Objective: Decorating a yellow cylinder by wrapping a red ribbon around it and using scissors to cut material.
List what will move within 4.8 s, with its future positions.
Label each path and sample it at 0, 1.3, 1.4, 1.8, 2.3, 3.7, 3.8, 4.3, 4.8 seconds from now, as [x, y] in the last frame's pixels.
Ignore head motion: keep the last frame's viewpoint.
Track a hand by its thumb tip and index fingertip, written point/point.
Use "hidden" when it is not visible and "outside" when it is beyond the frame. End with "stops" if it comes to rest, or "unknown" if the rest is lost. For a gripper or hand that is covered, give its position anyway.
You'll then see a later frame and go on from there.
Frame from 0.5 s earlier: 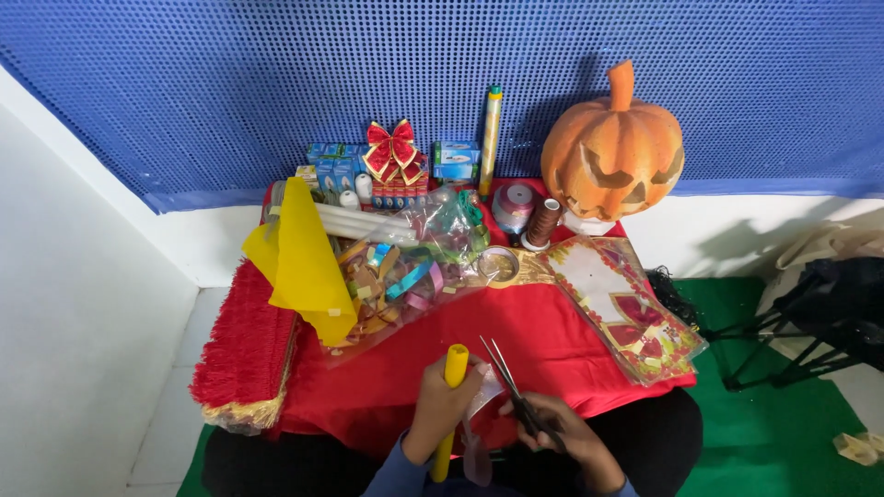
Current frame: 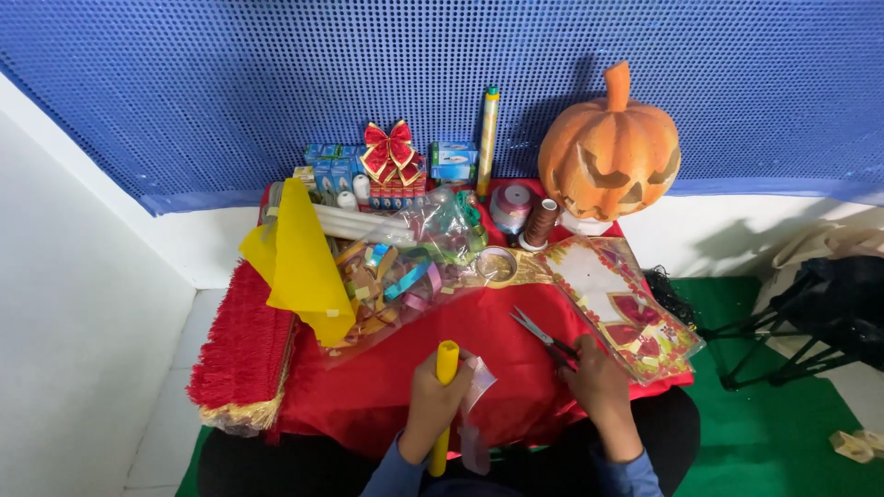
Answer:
yellow cylinder: [442, 409] [463, 423] [462, 424] [475, 428] [473, 426] [489, 429] [489, 427] [488, 440] [482, 433]
sheer pale pink ribbon piece: [471, 409] [513, 404] [519, 405] [511, 398] [511, 400] [526, 405] [526, 406] [524, 410] [515, 396]
left hand: [473, 360]/[471, 364] [452, 361]/[467, 378] [452, 359]/[476, 380] [476, 364]/[493, 384] [493, 383]/[498, 370] [511, 383]/[514, 393] [512, 384]/[521, 406] [512, 387]/[517, 428] [499, 377]/[506, 412]
right hand: [563, 372]/[578, 351] [514, 382]/[512, 390] [511, 383]/[506, 387] [501, 382]/[502, 365] [500, 383]/[497, 363] [521, 391]/[524, 384] [523, 391]/[525, 385] [525, 402]/[527, 392] [515, 381]/[540, 381]

